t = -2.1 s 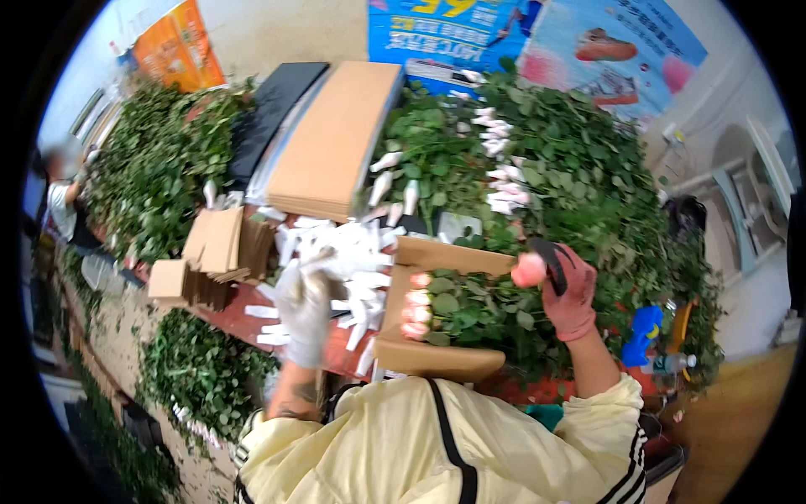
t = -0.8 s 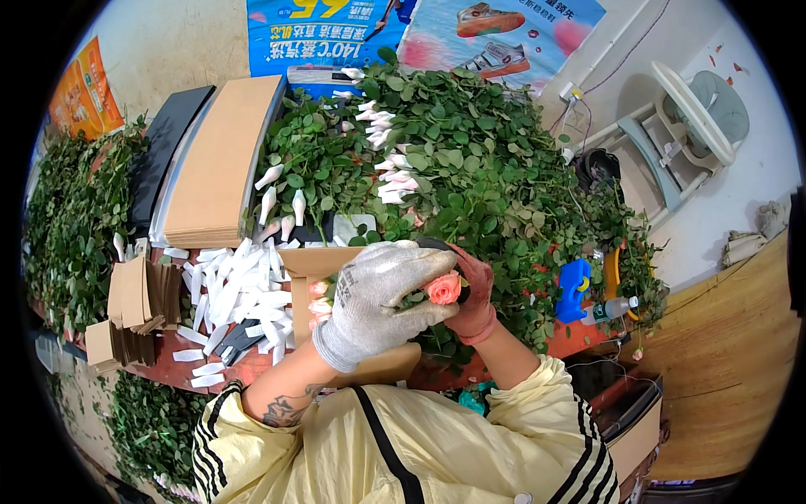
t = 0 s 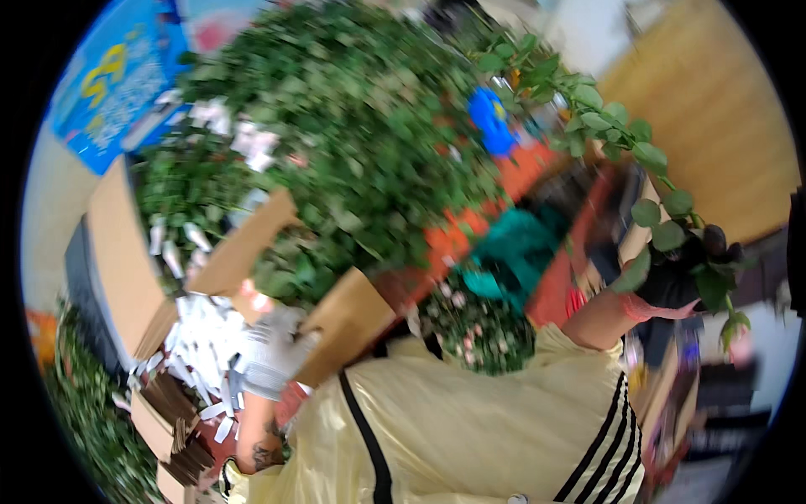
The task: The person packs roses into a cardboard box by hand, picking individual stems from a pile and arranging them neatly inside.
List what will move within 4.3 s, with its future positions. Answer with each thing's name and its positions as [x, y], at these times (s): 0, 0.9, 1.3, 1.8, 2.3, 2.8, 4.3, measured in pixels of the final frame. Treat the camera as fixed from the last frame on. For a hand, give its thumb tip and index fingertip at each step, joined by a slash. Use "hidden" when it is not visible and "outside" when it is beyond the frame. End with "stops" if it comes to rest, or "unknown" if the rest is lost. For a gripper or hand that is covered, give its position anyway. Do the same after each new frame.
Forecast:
light pink rose: hidden hidden [248, 119] [253, 85] outside hidden [281, 178]
left hand: [315, 335]/[302, 323] [318, 338]/[307, 326] [324, 343]/[309, 329] [325, 347]/[311, 335] [325, 342]/[311, 331] [326, 335]/[313, 320] [211, 337]/[173, 325]
right hand: [711, 280]/[724, 244] [487, 325]/[484, 306] [294, 99]/[287, 94] [299, 68]/[300, 71] outside outside [303, 164]/[282, 147]

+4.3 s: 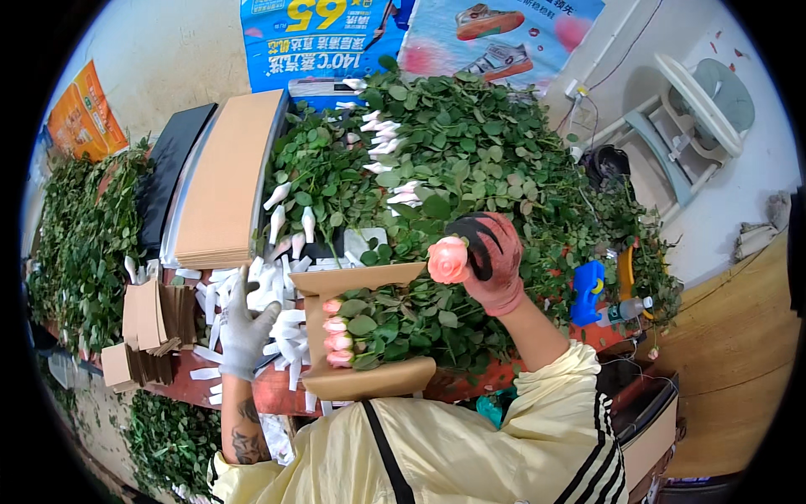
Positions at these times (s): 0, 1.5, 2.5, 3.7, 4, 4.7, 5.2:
light pink rose: [448, 260] [328, 294] [333, 297] [334, 295] [334, 295] hidden hidden
left hand: [274, 308]/[246, 270] [361, 343]/[349, 309] [351, 349]/[342, 318] [306, 423]/[317, 421] [318, 417]/[320, 410] [311, 312]/[288, 278] [314, 289]/[304, 285]
right hand: [463, 255]/[461, 234] [378, 304]/[369, 294] [369, 299]/[355, 288] [463, 392]/[459, 371] [419, 424]/[402, 394] [373, 324]/[362, 306] [355, 336]/[343, 305]

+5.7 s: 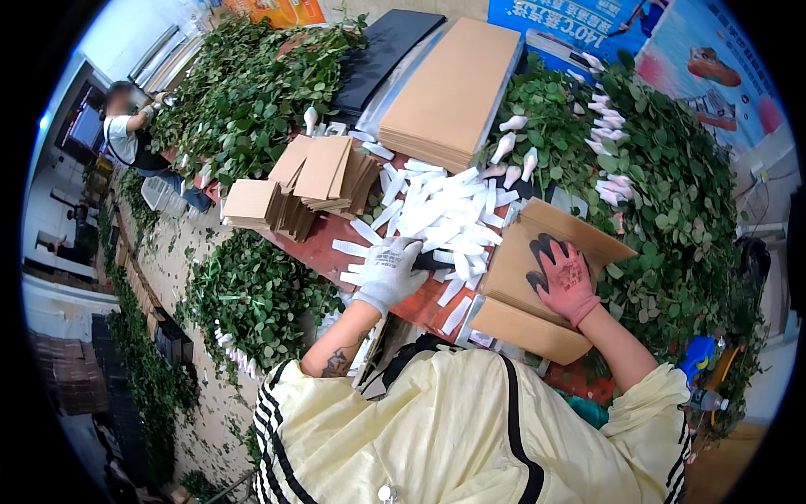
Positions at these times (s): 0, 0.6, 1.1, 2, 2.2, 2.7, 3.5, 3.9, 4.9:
black stapler: [426, 261] [432, 255] [415, 201] [475, 195] [484, 198] [444, 206] [429, 211] stops
small cardboard divider: hidden hidden hidden hidden hidden hidden [507, 260] [531, 267] [547, 262]
left hand: [423, 267]/[421, 242] [440, 267]/[442, 223] [417, 203]/[413, 165] [474, 179]/[471, 165] [466, 189]/[460, 167] [433, 204]/[437, 173] [480, 256]/[503, 247] [509, 320]/[524, 279] [503, 323]/[512, 298]
right hand: [536, 284]/[541, 248] [533, 286]/[540, 253] [531, 287]/[537, 253] [533, 285]/[539, 252] [530, 287]/[540, 254] [533, 287]/[543, 253] [552, 285]/[554, 254] [551, 271]/[554, 280] [647, 179]/[648, 172]

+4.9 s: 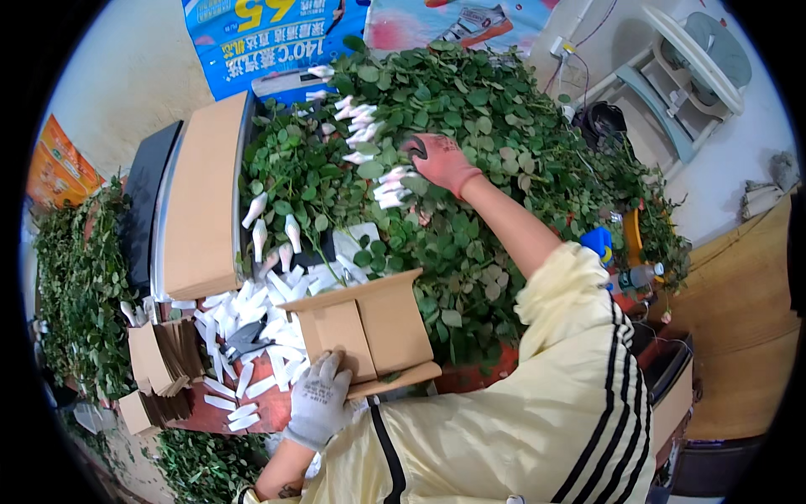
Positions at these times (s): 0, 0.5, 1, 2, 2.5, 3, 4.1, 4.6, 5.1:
rose with white net sleeve: [359, 157] [379, 123] [399, 143] [395, 138] [399, 152] [373, 140] hidden hidden hidden
bunch of net-sleeved roses: [363, 126] [363, 126] [363, 126] [363, 126] [363, 126] [363, 126] [424, 170] [389, 163] [487, 39]
right hand: [408, 163]/[408, 154] [438, 124]/[437, 122] [434, 179]/[423, 157] [432, 166]/[431, 147] [449, 138]/[447, 138] [414, 124]/[412, 115] [462, 142]/[454, 139] [426, 151]/[418, 145] [492, 80]/[484, 55]

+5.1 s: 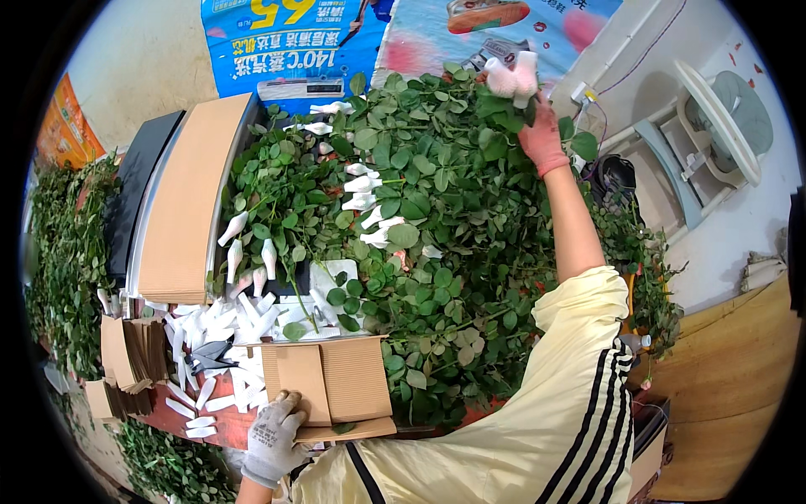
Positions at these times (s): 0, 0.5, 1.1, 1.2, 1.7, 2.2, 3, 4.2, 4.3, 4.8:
bunch of net-sleeved roses: [511, 78] [375, 178] [408, 178] [395, 210] [363, 173] [352, 180] [410, 93] [581, 236] [600, 231] [712, 216]
pair of net-sleeved roses: hidden hidden hidden hidden hidden hidden hidden [410, 107] [379, 97] [371, 112]
left hand: [312, 443]/[302, 418] [322, 448]/[303, 422] [317, 443]/[302, 420] [316, 442]/[303, 419] [310, 444]/[304, 421] [315, 446]/[304, 419] [314, 445]/[304, 418] [461, 119]/[462, 121] [430, 107]/[434, 113] [414, 111]/[425, 112]
right hand: [509, 125]/[505, 95] [421, 179]/[409, 170] [475, 166]/[462, 157] [445, 194]/[435, 190] [411, 185]/[398, 168] [401, 188]/[389, 178] [464, 133]/[464, 110] [573, 227]/[546, 195] [595, 217]/[568, 191] [654, 195]/[650, 182]

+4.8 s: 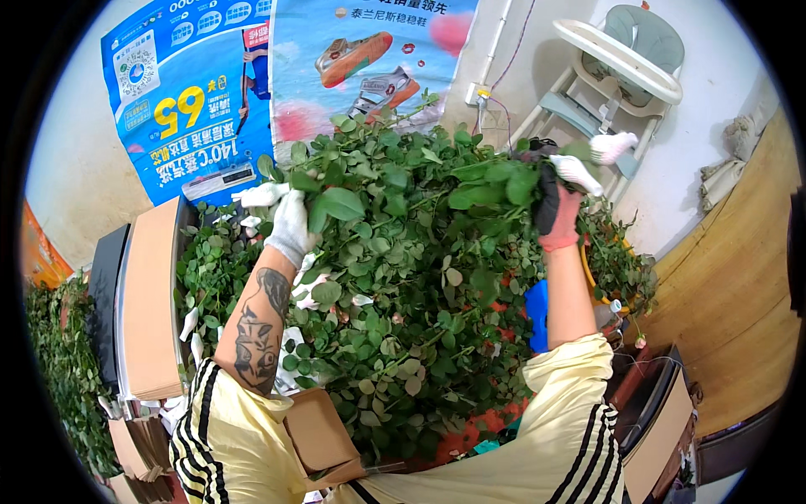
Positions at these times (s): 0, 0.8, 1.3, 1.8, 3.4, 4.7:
bunch of net-sleeved roses: [594, 161] [643, 164] [661, 186] [669, 194] [733, 248] [261, 441]
pair of net-sleeved roses: [259, 195] [270, 246] [217, 248] [246, 239] [218, 223] [199, 290]
left hand: [294, 181]/[305, 178] [296, 222]/[313, 225] [260, 229]/[262, 227] [278, 222]/[288, 219] [257, 205]/[266, 199] [314, 497]/[298, 468]
right hand: [547, 167]/[541, 155] [602, 156]/[597, 147] [633, 167]/[622, 156] [628, 170]/[626, 160] [697, 220]/[690, 215] [302, 434]/[289, 416]

